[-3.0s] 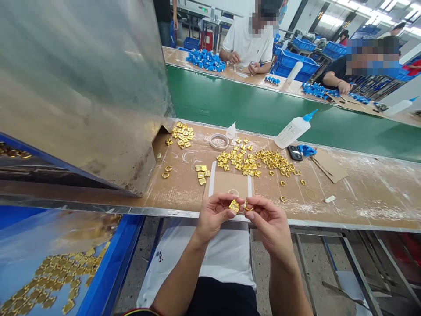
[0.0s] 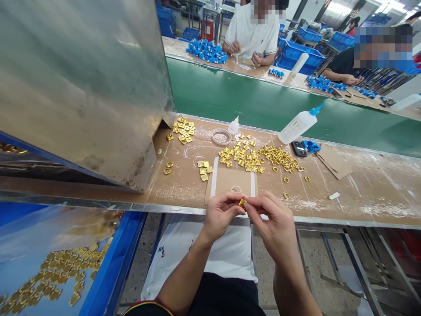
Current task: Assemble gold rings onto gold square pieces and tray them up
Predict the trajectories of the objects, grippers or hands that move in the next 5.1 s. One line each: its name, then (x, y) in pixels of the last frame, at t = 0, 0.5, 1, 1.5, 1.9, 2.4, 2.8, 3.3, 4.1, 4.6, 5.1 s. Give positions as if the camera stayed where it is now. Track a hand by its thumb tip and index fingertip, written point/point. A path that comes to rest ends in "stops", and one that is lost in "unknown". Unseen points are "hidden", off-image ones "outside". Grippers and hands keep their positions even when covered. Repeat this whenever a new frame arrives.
gold square piece: (241, 204) (240, 203) (238, 202) (239, 202) (239, 202) (239, 202) (238, 204) (234, 199) (242, 208) (235, 203) (222, 202)
gold ring: (243, 202) (242, 201) (240, 201) (241, 200) (242, 201) (241, 201) (239, 203) (237, 198) (242, 202) (238, 199) (227, 201)
left hand: (246, 209)/(244, 199) (245, 208)/(243, 198) (243, 207)/(241, 197) (243, 206)/(243, 197) (242, 207)/(243, 197) (243, 207)/(242, 198) (244, 206)/(241, 201) (238, 204)/(237, 196) (239, 199)/(244, 206) (237, 207)/(236, 197) (220, 194)/(226, 206)
right hand: (245, 202)/(240, 205) (244, 201)/(239, 202) (242, 201)/(239, 202) (242, 201)/(240, 202) (242, 201)/(241, 202) (240, 201)/(241, 205) (239, 201)/(238, 209) (235, 200)/(233, 198) (243, 203)/(238, 207) (241, 206)/(237, 201) (239, 204)/(234, 199)

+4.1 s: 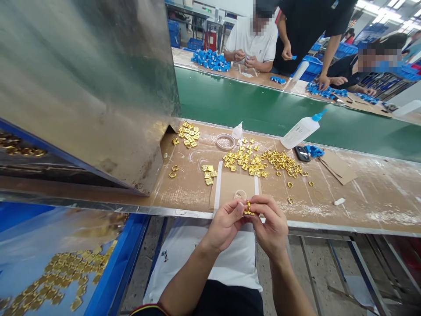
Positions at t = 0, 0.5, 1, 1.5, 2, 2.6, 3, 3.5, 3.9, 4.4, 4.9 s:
gold square piece: (248, 212) (241, 207) (228, 206) (226, 207) (226, 212) (229, 218) (226, 221) (224, 211) (220, 208) (220, 209) (220, 218)
gold ring: (248, 206) (244, 203) (232, 204) (230, 205) (231, 211) (234, 215) (230, 220) (229, 210) (226, 207) (225, 208) (225, 217)
left hand: (245, 203)/(250, 210) (243, 211)/(241, 201) (227, 198)/(232, 209) (225, 198)/(229, 209) (224, 206)/(231, 212) (229, 208)/(232, 217) (228, 210)/(228, 223) (225, 196)/(225, 213) (224, 192)/(223, 208) (223, 194)/(224, 211) (220, 206)/(226, 217)
right hand: (249, 207)/(243, 211) (247, 210)/(243, 205) (244, 208)/(240, 203) (235, 208)/(233, 210) (239, 213)/(233, 210) (238, 212)/(231, 213) (236, 215)/(228, 221) (236, 204)/(229, 207) (233, 208)/(228, 214) (234, 208)/(229, 218) (229, 213)/(224, 218)

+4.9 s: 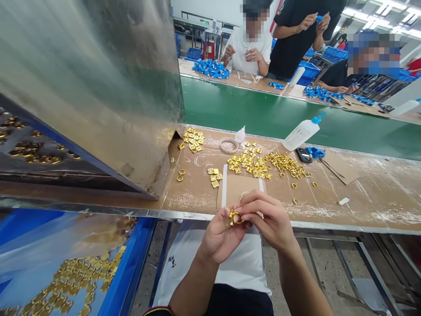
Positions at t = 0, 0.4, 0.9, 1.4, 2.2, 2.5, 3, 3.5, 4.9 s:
left hand: (231, 206)/(237, 217) (232, 209)/(234, 216) (232, 210)/(234, 214) (230, 206)/(230, 212) (232, 209)/(230, 214) (230, 207)/(229, 214) (229, 209)/(229, 211) (230, 205)/(228, 206) (230, 208)/(232, 212)

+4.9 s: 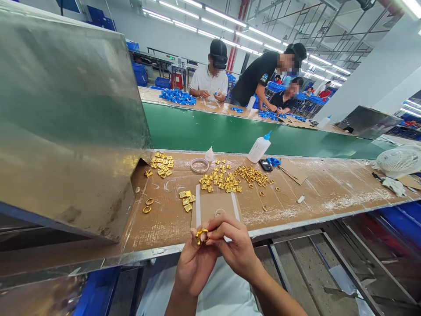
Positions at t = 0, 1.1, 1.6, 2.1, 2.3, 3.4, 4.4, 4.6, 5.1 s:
gold square piece: (199, 237) (203, 236) (207, 234) (210, 239) (209, 241) (210, 235) (228, 168) (230, 161) (230, 161)
gold ring: (203, 235) (208, 233) (211, 232) (215, 237) (213, 240) (216, 234) (229, 167) (230, 160) (230, 160)
gold square piece: (188, 194) (188, 194) (188, 194) (188, 194) (188, 194) (188, 194) (188, 194) (188, 194) (197, 205)
left hand: (198, 230)/(203, 234) (199, 226)/(204, 233) (206, 217)/(211, 233) (210, 227)/(212, 238) (211, 229)/(210, 240) (212, 221)/(220, 230) (163, 234)/(162, 241) (181, 202)/(189, 199) (185, 193)/(191, 192)
right hand: (206, 237)/(207, 246) (209, 235)/(209, 245) (215, 228)/(210, 230) (217, 230)/(211, 239) (217, 232)/(210, 241) (205, 243)/(207, 234) (230, 159)/(232, 159) (237, 162)/(238, 161) (256, 219)/(253, 220)

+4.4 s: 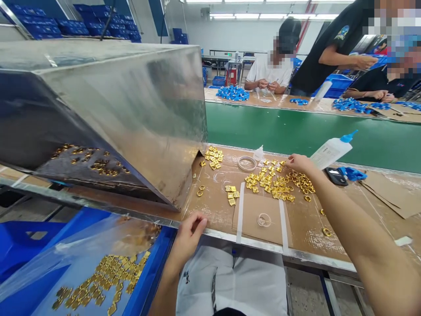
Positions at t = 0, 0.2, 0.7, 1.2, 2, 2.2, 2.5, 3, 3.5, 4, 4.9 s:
gold square piece: (279, 172) (283, 163) stops
gold ring: (280, 171) (283, 163) stops
gold square piece: (233, 189) (233, 189) (241, 202) (252, 218) (251, 220) (251, 223) (254, 227) stops
left hand: (211, 218)/(209, 223) (227, 195)/(235, 194) (231, 187)/(237, 188) (257, 221)/(252, 217) (256, 226)/(251, 217) (257, 230)/(254, 222) (257, 233)/(256, 227) stops
right hand: (283, 161)/(285, 161) (293, 166)/(293, 165) (311, 241)/(306, 240) (269, 222)/(264, 224) (271, 219)/(265, 222) (272, 216)/(266, 220) (277, 215)/(273, 217) (281, 216)/(276, 218) (268, 224)/(264, 224) (265, 225)/(260, 225) (264, 225)/(258, 225)

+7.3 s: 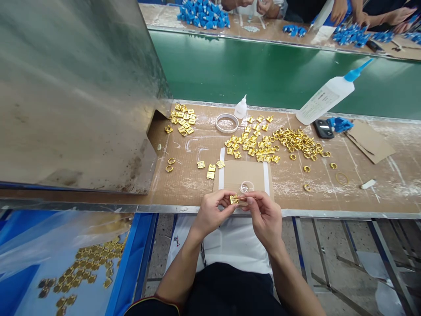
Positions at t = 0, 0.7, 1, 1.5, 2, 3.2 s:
thin glue applicator stick: (243, 198) (256, 188) (252, 185) (255, 184) (247, 199) (243, 198)
right hand: (248, 197)/(242, 198) (262, 188)/(256, 188) (255, 184)/(247, 186) (261, 184)/(255, 185) (255, 198)/(248, 198) (248, 197)/(242, 197)

